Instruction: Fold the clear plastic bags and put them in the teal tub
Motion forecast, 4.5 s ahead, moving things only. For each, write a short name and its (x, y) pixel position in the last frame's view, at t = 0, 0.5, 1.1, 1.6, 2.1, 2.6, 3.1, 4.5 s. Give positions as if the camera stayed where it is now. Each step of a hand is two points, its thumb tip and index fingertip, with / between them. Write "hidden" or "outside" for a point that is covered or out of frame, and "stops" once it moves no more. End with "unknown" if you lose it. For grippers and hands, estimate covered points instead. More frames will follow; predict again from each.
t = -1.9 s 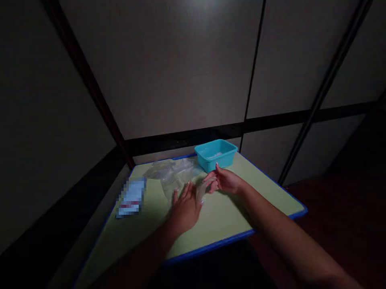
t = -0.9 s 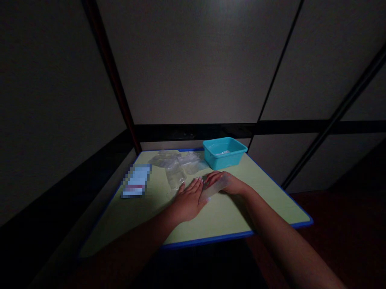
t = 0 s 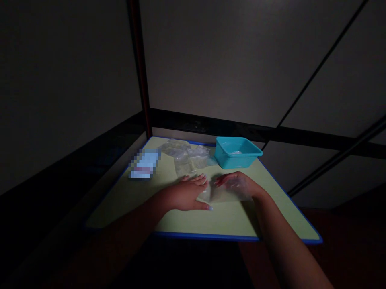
clear plastic bag: (222, 191) (226, 188) (225, 185) (223, 186) (206, 185) (210, 186) (209, 188) (203, 185)
left hand: (210, 209)/(211, 187) (219, 201)/(212, 189) (214, 190)/(215, 176) (215, 185)/(216, 164) (207, 167)/(206, 173) (217, 186)/(213, 185) (216, 188)/(213, 191) (196, 170)/(193, 176)
right hand: (224, 186)/(220, 187) (224, 187)/(221, 185) (222, 189)/(218, 185) (217, 190)/(212, 189) (217, 192)/(211, 186) (217, 191)/(216, 190) (216, 189)/(218, 190) (212, 182)/(209, 177)

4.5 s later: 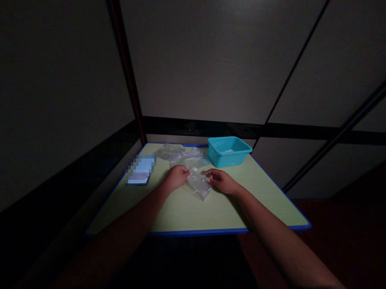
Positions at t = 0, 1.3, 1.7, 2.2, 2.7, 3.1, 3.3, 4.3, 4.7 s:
left hand: (190, 171)/(188, 177) (186, 173)/(183, 176) (186, 173)/(182, 175) (197, 182)/(201, 170) (199, 185)/(202, 173) (203, 196)/(201, 172) (202, 198)/(201, 172) (204, 202)/(201, 172) (203, 202)/(201, 172)
right hand: (206, 181)/(204, 176) (205, 181)/(202, 177) (206, 182)/(203, 178) (206, 182)/(202, 178) (206, 182)/(203, 179) (208, 181)/(203, 179) (208, 181)/(204, 178) (204, 190)/(199, 170) (209, 186)/(205, 168)

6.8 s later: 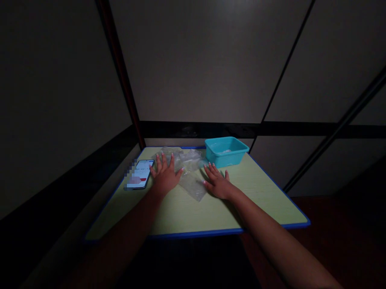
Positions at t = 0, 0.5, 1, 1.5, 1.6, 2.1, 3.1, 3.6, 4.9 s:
left hand: (182, 168)/(172, 155) (195, 178)/(199, 168) (197, 191)/(203, 176) (197, 190)/(202, 177) unknown
right hand: (203, 183)/(204, 167) (206, 176)/(205, 179) (211, 205)/(216, 209) (215, 212)/(203, 205) (214, 212)/(203, 204) (212, 209)/(203, 197) (211, 213)/(199, 190) (210, 213)/(201, 188) (214, 199)/(210, 203)

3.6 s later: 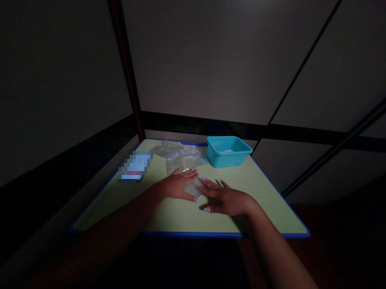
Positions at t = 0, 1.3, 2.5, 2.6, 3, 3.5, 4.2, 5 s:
clear plastic bag: (194, 189) (196, 188) (195, 189) (195, 189) (194, 189) (199, 178) (205, 180) (210, 171)
left hand: (196, 202)/(200, 176) (195, 195)/(200, 179) (194, 201)/(203, 186) (194, 201)/(204, 185) (194, 202)/(201, 179) (195, 184)/(201, 177) (202, 183)/(204, 186) (196, 168)/(196, 173)
right hand: (205, 214)/(199, 187) (212, 201)/(206, 203) (211, 200)/(206, 188) (212, 200)/(205, 188) (209, 206)/(199, 197) (210, 186)/(202, 181) (213, 170)/(215, 172) (223, 161)/(224, 167)

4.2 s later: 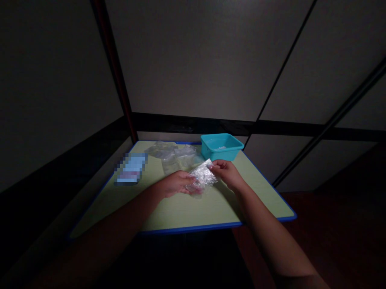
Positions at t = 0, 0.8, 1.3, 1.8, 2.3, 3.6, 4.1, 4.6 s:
clear plastic bag: (201, 177) (206, 167) (228, 163) (263, 162) (241, 140) (226, 162) stops
teal plastic tub: (221, 148) (221, 148) (223, 146) (226, 154) (229, 164) (227, 162) (227, 163) (230, 161)
left hand: (199, 179)/(201, 183) (192, 166)/(192, 171) (207, 140)/(200, 143) unknown
right hand: (209, 166)/(211, 169) (218, 157)/(219, 163) (240, 151)/(240, 157) (273, 151)/(271, 158) (253, 126)/(256, 134) (232, 158)/(236, 156) (229, 155)/(226, 156) (232, 166)/(228, 165)

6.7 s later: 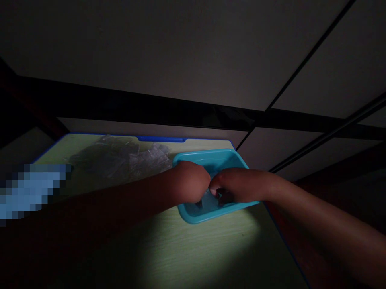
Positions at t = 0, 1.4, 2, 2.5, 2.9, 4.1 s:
clear plastic bag: (206, 201) (213, 195) (211, 192) (200, 200) (200, 200) hidden
right hand: (224, 200)/(216, 203) (218, 194)/(216, 192) (221, 192)/(213, 190) (222, 185)/(218, 177) (175, 259)/(179, 211) (144, 203)/(150, 199)

